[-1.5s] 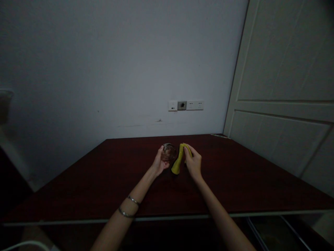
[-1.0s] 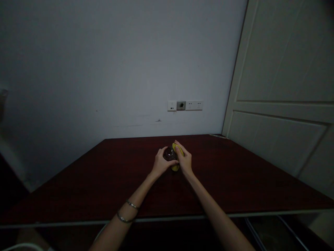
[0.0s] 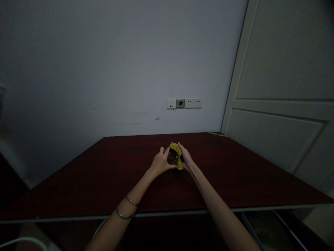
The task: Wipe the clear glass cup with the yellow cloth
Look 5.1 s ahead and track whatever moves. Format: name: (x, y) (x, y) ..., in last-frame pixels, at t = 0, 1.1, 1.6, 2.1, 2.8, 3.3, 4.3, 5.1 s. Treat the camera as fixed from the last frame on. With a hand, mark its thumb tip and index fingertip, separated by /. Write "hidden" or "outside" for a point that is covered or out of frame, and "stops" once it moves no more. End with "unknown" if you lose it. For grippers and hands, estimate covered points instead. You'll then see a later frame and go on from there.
clear glass cup: (173, 157) (173, 157) (173, 154) (173, 155) (172, 155) (169, 154) stops
left hand: (177, 167)/(171, 148) (177, 165)/(168, 145) (177, 162)/(170, 148) (178, 162)/(168, 147) (178, 164)/(169, 149) (173, 160)/(164, 146) (173, 159)/(162, 143) (173, 160)/(163, 147)

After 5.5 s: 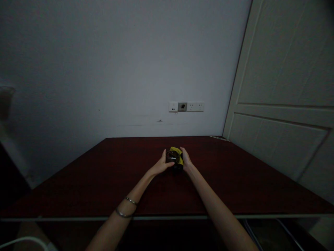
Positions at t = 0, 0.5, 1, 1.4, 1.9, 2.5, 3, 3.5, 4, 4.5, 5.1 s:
clear glass cup: (172, 158) (168, 156) (172, 156) (168, 154) (174, 154) (168, 153) (174, 158) (167, 153) (170, 154) (170, 153) (169, 152)

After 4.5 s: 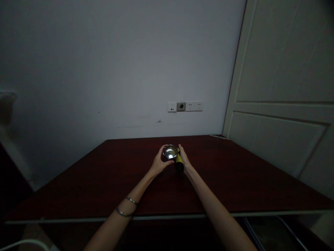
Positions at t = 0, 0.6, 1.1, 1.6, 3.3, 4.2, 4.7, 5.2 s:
clear glass cup: (170, 153) (168, 151) (166, 151) (162, 147) (207, 153) (210, 157) stops
yellow cloth: (179, 159) (179, 161) (180, 155) (174, 152) (167, 164) stops
left hand: (174, 162)/(168, 146) (171, 158)/(165, 145) (170, 157)/(164, 146) (164, 150)/(161, 143) (210, 160)/(206, 151) (214, 163)/(208, 153) (206, 157)/(198, 146) (161, 150)/(157, 148)
right hand: (178, 145)/(173, 149) (175, 146)/(168, 151) (182, 146)/(177, 148) (173, 152)/(172, 149) (214, 159)/(210, 150) (218, 162)/(213, 154) (220, 159)/(216, 148) (187, 142)/(185, 141)

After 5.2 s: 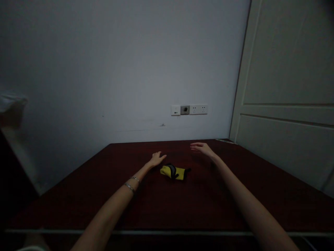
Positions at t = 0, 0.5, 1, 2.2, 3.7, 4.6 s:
clear glass cup: (219, 164) (219, 164) (219, 164) (219, 164) (147, 154) (131, 166)
left hand: (166, 156)/(161, 153) (160, 164)/(156, 159) (159, 164)/(156, 160) (217, 166)/(207, 156) (143, 161)/(147, 153) (125, 172)/(131, 164)
right hand: (193, 147)/(190, 146) (180, 162)/(177, 159) (181, 162)/(178, 160) (228, 165)/(229, 148) (147, 162)/(155, 144) (129, 174)/(139, 154)

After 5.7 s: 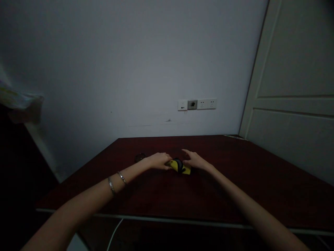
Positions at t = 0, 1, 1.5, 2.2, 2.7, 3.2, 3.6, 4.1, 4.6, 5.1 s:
yellow cloth: (180, 167) (177, 158) (140, 165) (137, 174) stops
left hand: (169, 169)/(172, 162) (162, 145)/(163, 143) (120, 159)/(125, 159) (136, 159)/(133, 157) (180, 157)/(177, 152) (180, 159)/(176, 155) (180, 160)/(176, 155) (167, 150)/(169, 144) (130, 162)/(136, 158) (124, 175)/(134, 167)
right hand: (184, 162)/(182, 149) (186, 167)/(186, 154) (156, 167)/(156, 154) (154, 167)/(153, 161) (189, 159)/(187, 155) (192, 159)/(191, 156) (192, 160)/(191, 157) (178, 162)/(175, 156) (149, 171)/(151, 165) (150, 176)/(149, 167)

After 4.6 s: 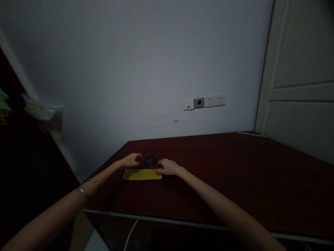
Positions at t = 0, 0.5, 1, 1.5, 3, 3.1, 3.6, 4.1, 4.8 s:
clear glass cup: (150, 161) (150, 161) (150, 161) (150, 161) (150, 161) (150, 161) (148, 157) (170, 152) (189, 155)
yellow cloth: (142, 174) (143, 174) (143, 175) (145, 172) (148, 164) (147, 164) (148, 164) (170, 158) (190, 162)
left hand: (138, 163)/(144, 159) (133, 175)/(142, 168) unknown
right hand: (156, 171)/(158, 165) (157, 177)/(157, 168) (158, 177)/(159, 174) (160, 173)/(158, 168) (160, 154)/(158, 152) (158, 153)/(157, 152) (156, 151)/(155, 152) (176, 147)/(174, 147) (197, 148)/(192, 150)

